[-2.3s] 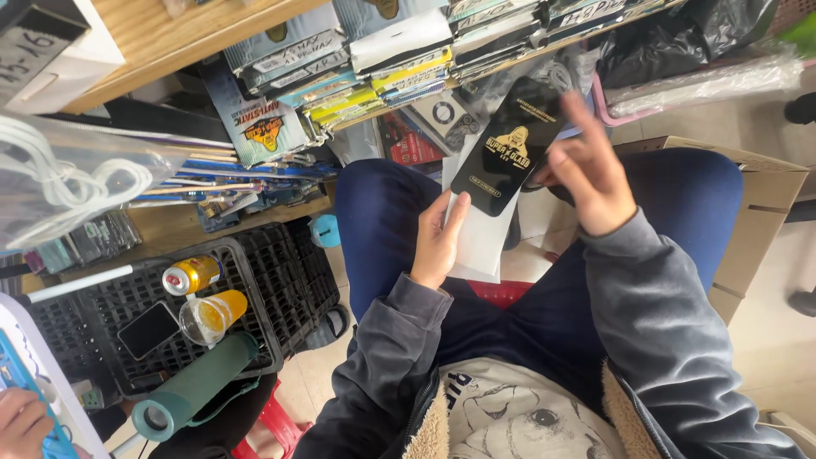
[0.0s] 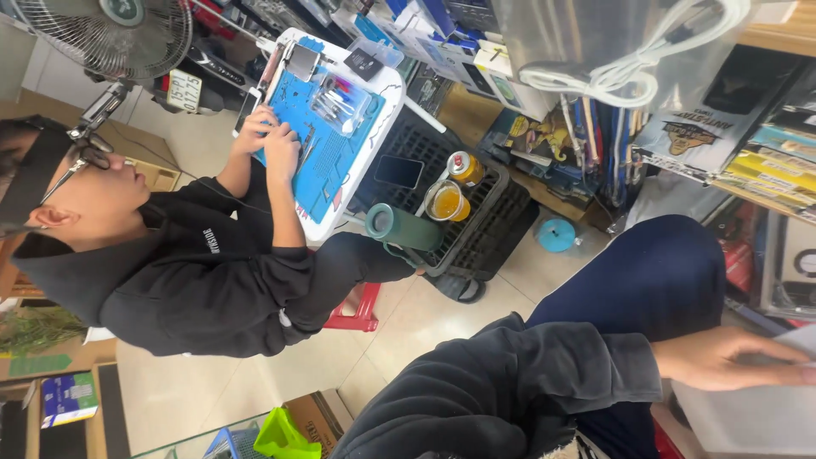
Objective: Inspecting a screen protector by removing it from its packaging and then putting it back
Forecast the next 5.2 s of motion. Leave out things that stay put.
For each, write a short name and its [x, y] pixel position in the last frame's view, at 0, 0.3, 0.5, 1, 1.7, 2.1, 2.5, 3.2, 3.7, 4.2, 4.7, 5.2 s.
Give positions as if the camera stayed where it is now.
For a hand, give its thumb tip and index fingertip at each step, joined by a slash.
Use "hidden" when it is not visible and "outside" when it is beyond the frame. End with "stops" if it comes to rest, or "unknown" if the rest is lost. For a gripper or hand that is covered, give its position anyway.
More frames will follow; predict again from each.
white translucent sleeve: [752, 408] [770, 379] [782, 363] [815, 379] [775, 369] [779, 364] outside outside outside outside [811, 360] [777, 372]
left hand: [780, 376]/outside [778, 355]/[798, 358] [809, 340]/outside outside [793, 337]/[802, 350] [775, 341]/[775, 353] outside outside outside outside outside [799, 333]/[778, 349]
right hand: [744, 273]/[749, 271] outside outside outside outside outside outside outside outside outside outside outside

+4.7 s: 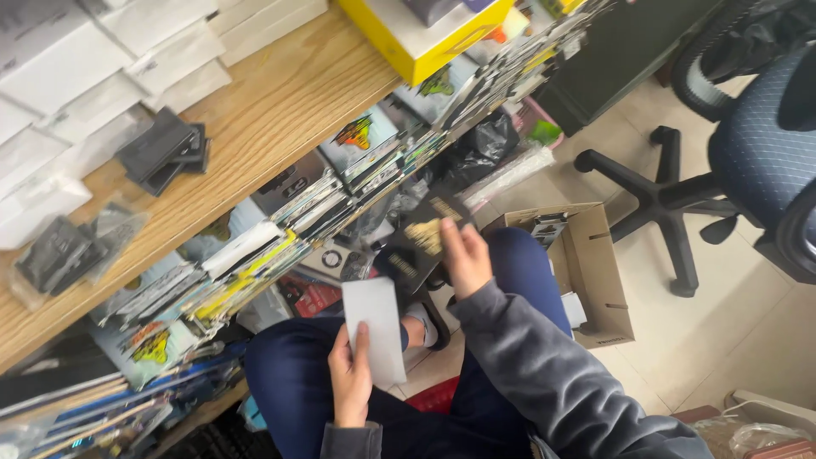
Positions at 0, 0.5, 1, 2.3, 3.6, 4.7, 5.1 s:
black screen protector with gold logo: [425, 240] [377, 280] [372, 281] [377, 277] [373, 271] [369, 272] [377, 270]
white translucent sleeve: [376, 331] [382, 352] stops
left hand: [363, 326]/[374, 322] [357, 331]/[367, 345] [355, 332]/[365, 335] [358, 327]/[361, 353] [362, 327]/[370, 330] [357, 325]/[363, 337] [363, 326]/[373, 333]
right hand: [445, 224]/[441, 229] [386, 270]/[394, 227] [379, 295]/[362, 264] [381, 301]/[363, 266] [375, 301]/[357, 277] [388, 270]/[381, 228] [373, 313]/[351, 286]

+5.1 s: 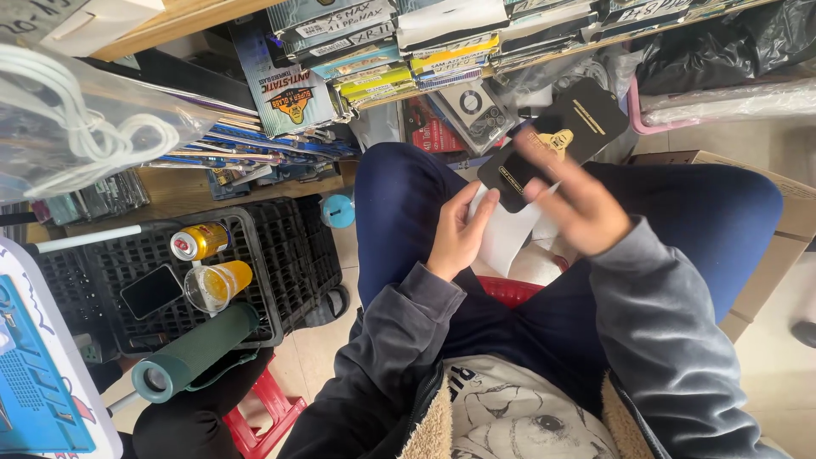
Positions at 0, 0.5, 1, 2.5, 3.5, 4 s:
left hand: [493, 195]/[497, 207] [493, 196]/[497, 208] [494, 193]/[491, 211] [490, 190]/[475, 215] [494, 197]/[496, 209] [495, 193]/[477, 217]
right hand: [528, 189]/[521, 146] [530, 184]/[520, 144] [542, 171]/[550, 120] [571, 150]/[595, 93] [560, 163]/[569, 112] [567, 155]/[592, 97]

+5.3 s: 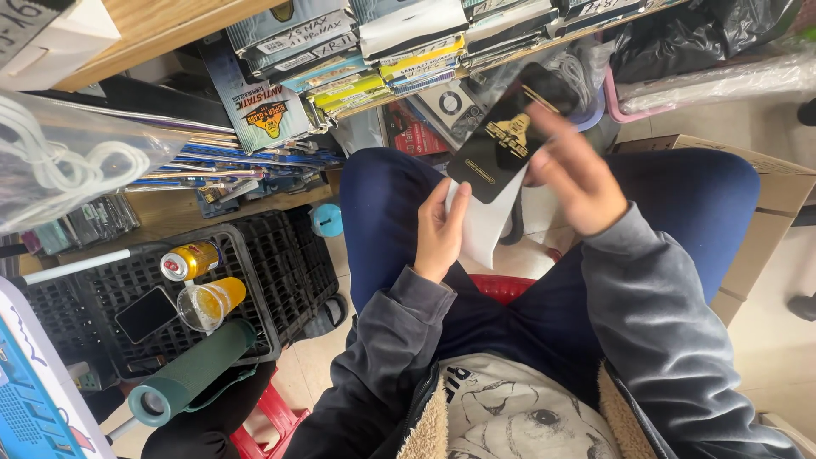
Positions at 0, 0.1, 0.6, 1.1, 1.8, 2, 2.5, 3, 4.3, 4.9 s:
black screen protector with gold logo: [509, 135] [519, 133] [530, 140] [527, 142] [524, 134] [519, 135] [507, 130] [500, 125] [528, 144] [523, 137]
right hand: [529, 160]/[529, 115] [545, 145]/[556, 92] [528, 159]/[546, 96] [536, 155]/[546, 101] [517, 175]/[510, 130] [529, 161]/[541, 104] [524, 167]/[525, 117] [514, 177]/[508, 133] [528, 160]/[529, 111] [516, 177]/[499, 153]

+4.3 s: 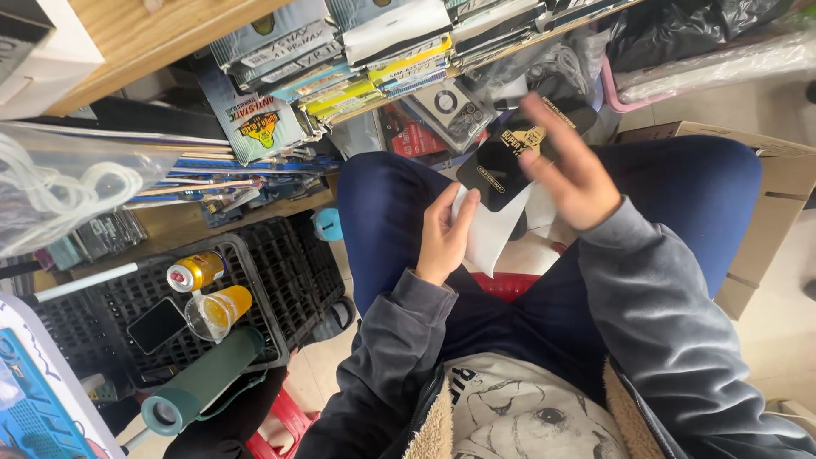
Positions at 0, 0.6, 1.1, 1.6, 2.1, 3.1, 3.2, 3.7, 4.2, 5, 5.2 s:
black screen protector with gold logo: [523, 144] [518, 137] [524, 136] [513, 137] [510, 135] [522, 143] [521, 148] [519, 145] [510, 141] [518, 151] [555, 118]
white translucent sleeve: [492, 229] [486, 229] [500, 231] [496, 234] [495, 232] [499, 238] [497, 237] [495, 237] [494, 236] [508, 248] [502, 231]
left hand: [473, 198]/[479, 203] [469, 193]/[475, 202] [486, 197]/[490, 202] [486, 201]/[492, 185] [481, 196]/[485, 177] [489, 198]/[494, 184] [489, 197]/[495, 187] [486, 199]/[494, 185] [479, 201]/[483, 181] [489, 204]/[504, 189] [481, 198]/[466, 224]
right hand: [522, 160]/[521, 112] [511, 179]/[493, 155] [537, 139]/[536, 133] [490, 197]/[470, 160] [527, 155]/[524, 110] [537, 147]/[546, 87] [515, 170]/[508, 119] [525, 157]/[522, 115] [519, 163]/[507, 132] [536, 142]/[534, 139] [582, 120]/[596, 125]

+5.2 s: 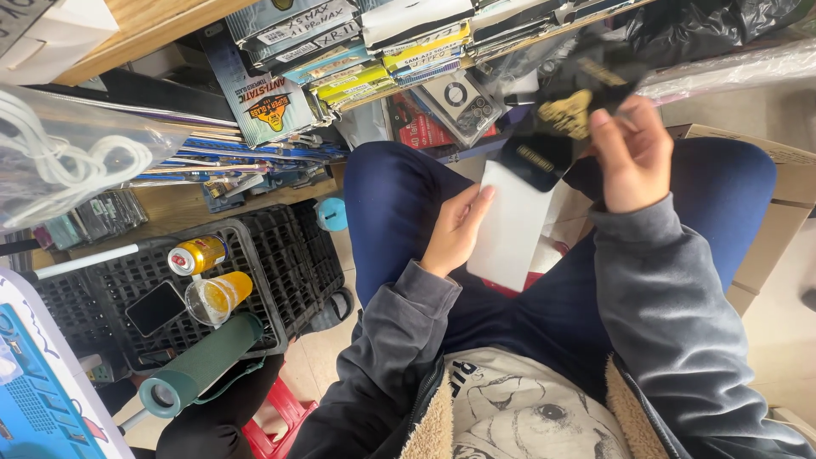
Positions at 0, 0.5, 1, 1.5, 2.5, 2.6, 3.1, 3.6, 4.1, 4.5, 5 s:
black screen protector with gold logo: [569, 113] [580, 100] [539, 142] [527, 161] hidden hidden hidden hidden hidden hidden hidden
left hand: [490, 192]/[473, 218] [493, 192]/[472, 218] [488, 196]/[498, 201] [491, 195]/[501, 194] stops
right hand: [596, 116]/[610, 122] [601, 115]/[611, 109] [568, 131]/[570, 128] [559, 145]/[568, 104] [518, 178]/[513, 173] stops

